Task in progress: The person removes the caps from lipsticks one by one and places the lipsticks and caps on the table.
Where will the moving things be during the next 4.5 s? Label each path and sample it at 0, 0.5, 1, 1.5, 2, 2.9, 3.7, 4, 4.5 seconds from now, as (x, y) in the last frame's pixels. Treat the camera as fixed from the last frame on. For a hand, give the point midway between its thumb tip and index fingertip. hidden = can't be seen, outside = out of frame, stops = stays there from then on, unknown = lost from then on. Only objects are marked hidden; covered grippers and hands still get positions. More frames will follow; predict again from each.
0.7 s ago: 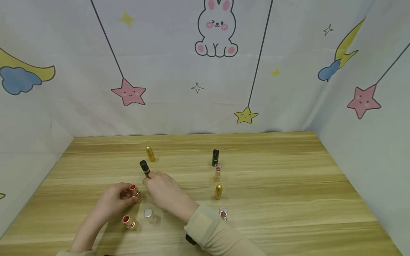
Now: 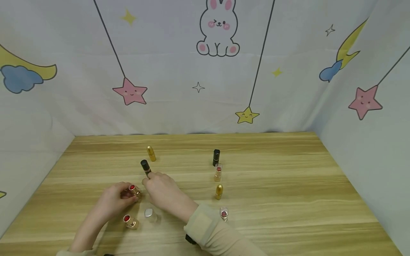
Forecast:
left hand: (136, 194) (136, 195) (129, 194) (128, 185) (129, 178) (134, 172) (134, 171) (136, 171) (138, 173)
right hand: (147, 188) (147, 187) (145, 187) (141, 182) (139, 173) (134, 169) (130, 170) (131, 169) (135, 170)

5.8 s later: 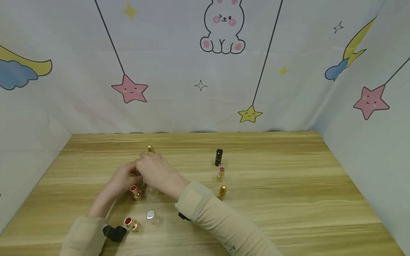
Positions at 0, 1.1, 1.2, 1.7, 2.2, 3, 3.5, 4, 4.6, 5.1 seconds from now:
black lipstick cap: hidden hidden hidden (142, 164) (142, 163) (143, 162) (145, 160) (146, 157) (150, 154) (154, 155)
left hand: (143, 171) (142, 168) (143, 167) (141, 165) stops
right hand: (142, 171) (142, 167) (142, 166) (143, 163) (143, 161) (144, 158) (145, 156) (147, 155) (148, 151) (154, 153)

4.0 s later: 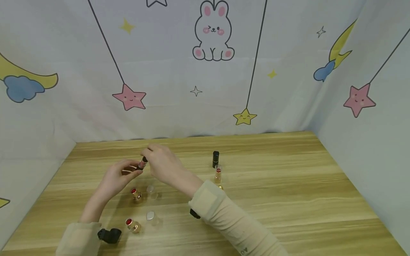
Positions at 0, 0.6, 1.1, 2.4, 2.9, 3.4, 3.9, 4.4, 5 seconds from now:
pink lipstick in black tube: (141, 166) (140, 166) (138, 166) (139, 171) (141, 172) (141, 174) stops
left hand: (141, 167) (140, 167) (138, 167) (139, 171) (140, 172) (141, 174) stops
right hand: (145, 157) (146, 154) (152, 155) (154, 166) (155, 166) (157, 171) (154, 175) stops

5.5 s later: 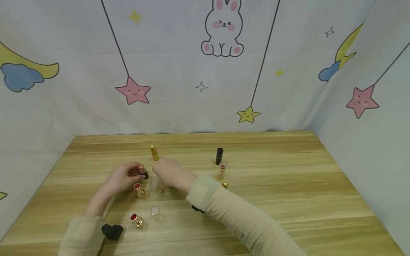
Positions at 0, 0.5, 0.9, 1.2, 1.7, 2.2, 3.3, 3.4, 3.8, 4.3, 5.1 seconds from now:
left hand: (143, 173) (141, 174) (136, 170) (137, 166) (137, 162) (140, 159) (150, 157) stops
right hand: (158, 173) (157, 172) (156, 166) (153, 159) (151, 155) (146, 147) (145, 148) (146, 148) (147, 152) stops

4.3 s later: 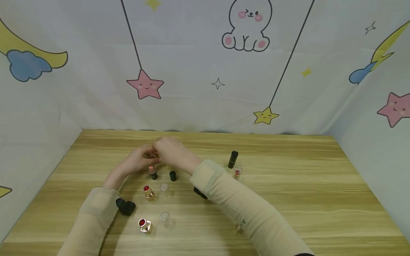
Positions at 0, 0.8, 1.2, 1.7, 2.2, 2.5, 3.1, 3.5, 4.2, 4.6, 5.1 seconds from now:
gold bullet-shaped lipstick cap: hidden hidden (160, 149) (163, 147) (165, 147) (166, 147) (168, 146) (170, 146) (174, 146) (176, 147) (175, 149)
right hand: (154, 154) (154, 152) (156, 148) (160, 146) (161, 146) (162, 146) (164, 144) (166, 144) (170, 143) (173, 144) (172, 147)

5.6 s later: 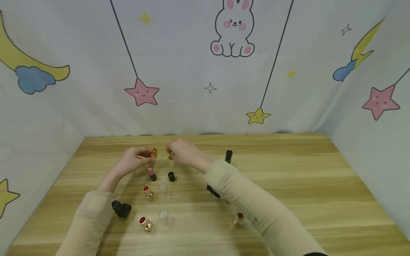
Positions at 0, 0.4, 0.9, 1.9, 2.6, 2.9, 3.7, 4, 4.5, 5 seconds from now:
left hand: (153, 155) (153, 158) (152, 159) (151, 162) (150, 162) (150, 162) (143, 159) (138, 159) (131, 153) (142, 147)
right hand: (168, 153) (166, 157) (167, 158) (166, 159) (167, 161) (167, 160) (166, 157) (168, 151) (176, 144) (194, 142)

